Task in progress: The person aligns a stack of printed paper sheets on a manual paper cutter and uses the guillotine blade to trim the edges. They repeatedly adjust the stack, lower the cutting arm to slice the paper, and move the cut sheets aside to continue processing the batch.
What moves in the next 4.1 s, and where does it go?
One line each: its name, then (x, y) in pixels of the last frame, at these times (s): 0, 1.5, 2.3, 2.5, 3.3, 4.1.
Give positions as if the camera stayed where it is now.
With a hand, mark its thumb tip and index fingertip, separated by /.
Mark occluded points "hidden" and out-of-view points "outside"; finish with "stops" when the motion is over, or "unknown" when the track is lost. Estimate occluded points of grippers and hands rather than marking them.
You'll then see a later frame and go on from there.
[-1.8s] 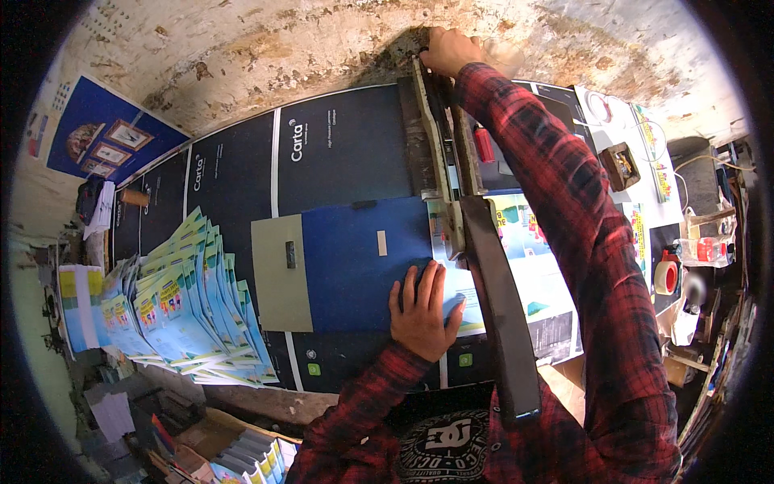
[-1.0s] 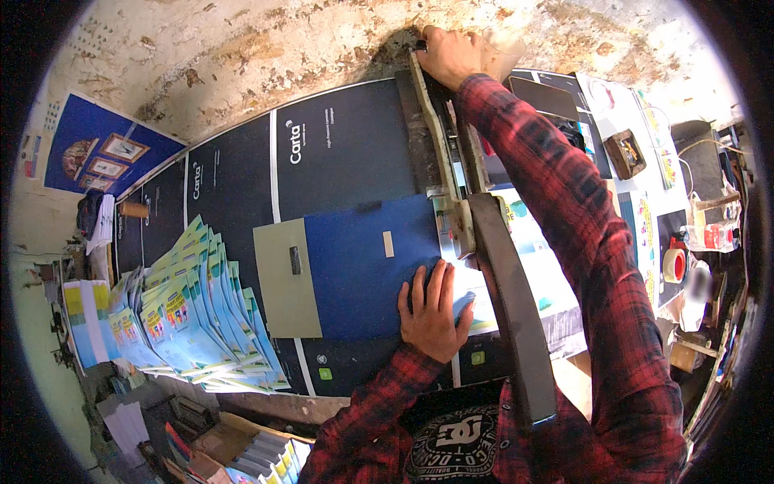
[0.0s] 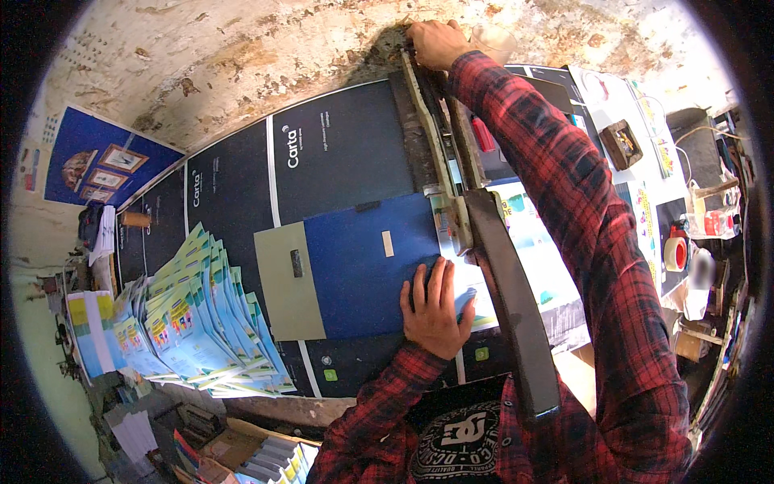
left hand: (474, 306)/(447, 263) (465, 308)/(448, 263) (464, 294)/(444, 261) (454, 285)/(427, 252) (421, 267)/(409, 250) (405, 261)/(407, 259)
right hand: (418, 44)/(414, 37) (402, 46)/(398, 31) (451, 89)/(434, 47) (548, 166)/(558, 121) (519, 252)/(552, 212) (522, 249)/(552, 213)

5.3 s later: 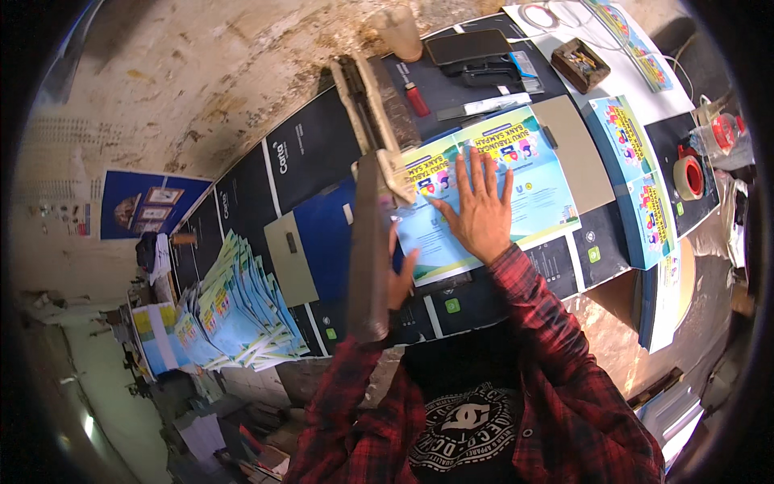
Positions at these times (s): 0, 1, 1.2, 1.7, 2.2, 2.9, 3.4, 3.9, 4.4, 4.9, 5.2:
long brown metal lever arm: (369, 248) (369, 248) (384, 250) (414, 223) (393, 230) (393, 230) (397, 230) (370, 257) stops
set of light blue printed sheets: (474, 196) (478, 195) (476, 198) (473, 200) (483, 178) (440, 206) (438, 210) (445, 207) (409, 222) (393, 230) (399, 228)
left hand: (411, 250)/(393, 223) (436, 242)/(404, 214) (437, 244)/(405, 215) (436, 245)/(410, 215) (430, 239)/(413, 213) (408, 247)/(388, 222) (403, 251)/(382, 225) (370, 237)/(351, 229) (330, 238)/(341, 239) (322, 248)/(330, 251) (325, 247)/(332, 250)
right hand: (438, 200)/(464, 156) (346, 210)/(270, 200) (370, 260)/(345, 220) (391, 217)/(384, 167) (530, 169)/(559, 120) (403, 142)/(420, 78) (391, 276)/(391, 220) (467, 183)/(479, 128) (450, 232)/(459, 184) (434, 238)/(438, 192) (431, 239)/(437, 191)

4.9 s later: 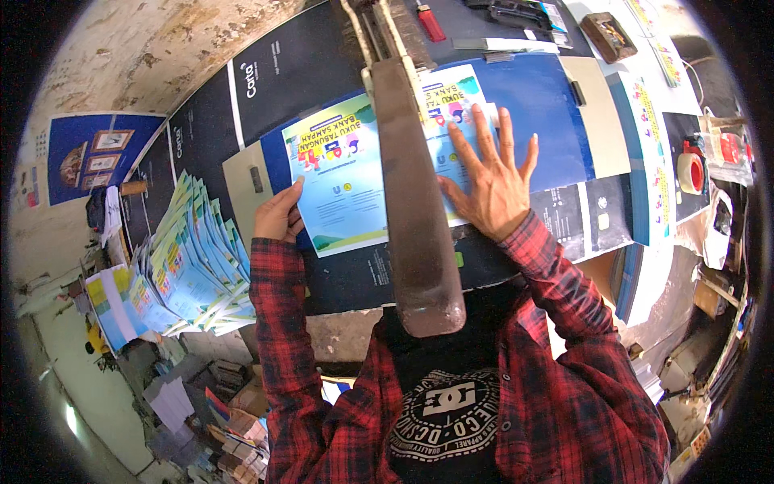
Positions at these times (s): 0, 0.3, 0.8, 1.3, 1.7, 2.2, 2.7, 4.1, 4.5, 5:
long brown metal lever arm: (414, 194) (414, 194) (414, 194) (414, 194) (450, 142) (455, 142) (455, 142) (397, 175) (415, 183) (415, 183)
set of light blue printed sheets: (389, 163) (396, 162) (399, 161) (398, 165) (400, 164) (394, 164) (384, 159) (351, 173) (367, 156) (254, 224)
left hand: (298, 182)/(306, 186) (301, 181)/(308, 185) (397, 203)/(367, 168) (405, 193)/(368, 163) (411, 192)/(371, 159) (408, 190)/(370, 157) (393, 193)/(355, 163) (351, 198)/(317, 177) (298, 188)/(279, 190) (198, 251)/(202, 242)
right hand: (442, 177)/(455, 123) (437, 178)/(453, 123) (454, 172)/(456, 126) (357, 95)/(332, 6) (401, 215)/(401, 147) (519, 54)/(515, 45) (511, 111)/(516, 102) (383, 222)/(381, 130) (494, 107)/(488, 81) (590, 205)/(586, 172)

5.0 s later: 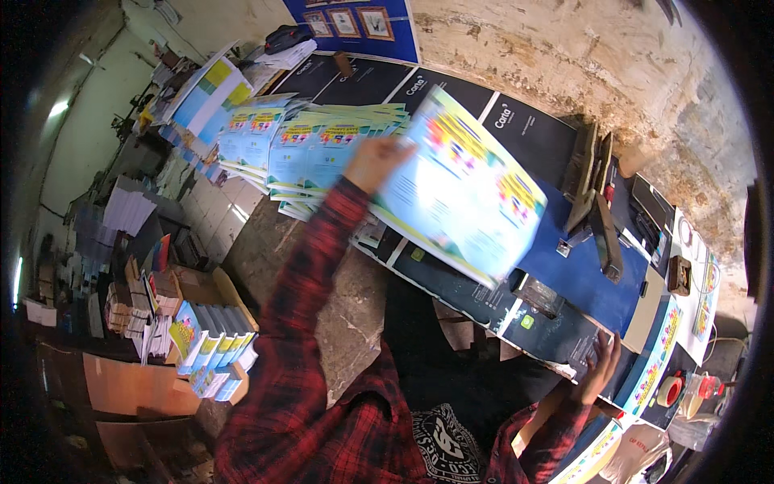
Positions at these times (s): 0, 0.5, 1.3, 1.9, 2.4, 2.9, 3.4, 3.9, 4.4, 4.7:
set of light blue printed sheets: (460, 188) (296, 142) hidden hidden hidden hidden hidden hidden hidden hidden
set of light blue printed sheets: (653, 357) (653, 357) (653, 357) (648, 347) (651, 343) (576, 362) (565, 271) (560, 259) (575, 265) (572, 264)
left hand: (411, 155)/(406, 154) (302, 119)/(284, 111) (470, 268)/(468, 267) (335, 234)/(339, 228) (516, 343)/(526, 331) (539, 346)/(541, 333) (521, 226)/(524, 228) (511, 212)/(508, 215) (528, 217)/(524, 219) (528, 216)/(524, 219)
right hand: (612, 347)/(616, 333) (574, 377)/(579, 364) (572, 409)/(587, 403) (637, 349)/(662, 361) (658, 345)/(659, 356) (592, 355)/(597, 354) (577, 257)/(595, 246) (574, 260)/(594, 253) (585, 263)/(606, 256) (585, 259)/(611, 256)

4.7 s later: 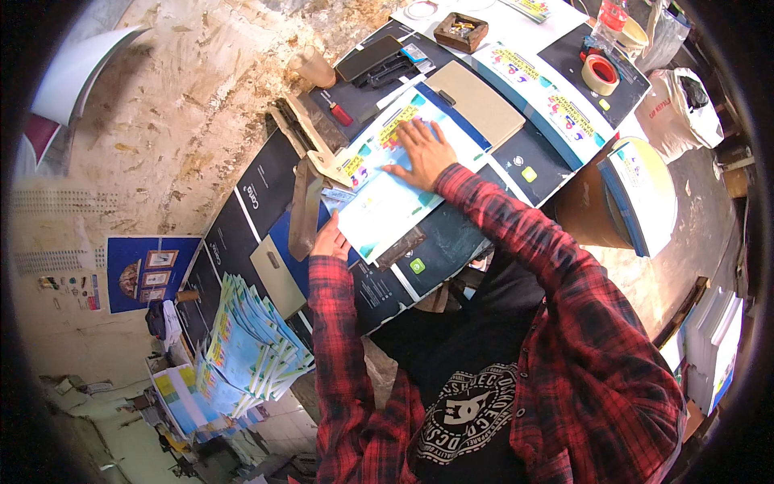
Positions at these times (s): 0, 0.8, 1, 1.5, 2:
right hand: (388, 167)/(403, 127) (377, 175)/(397, 125) (373, 175)/(391, 128) (390, 161)/(405, 118) (396, 154)/(410, 113)

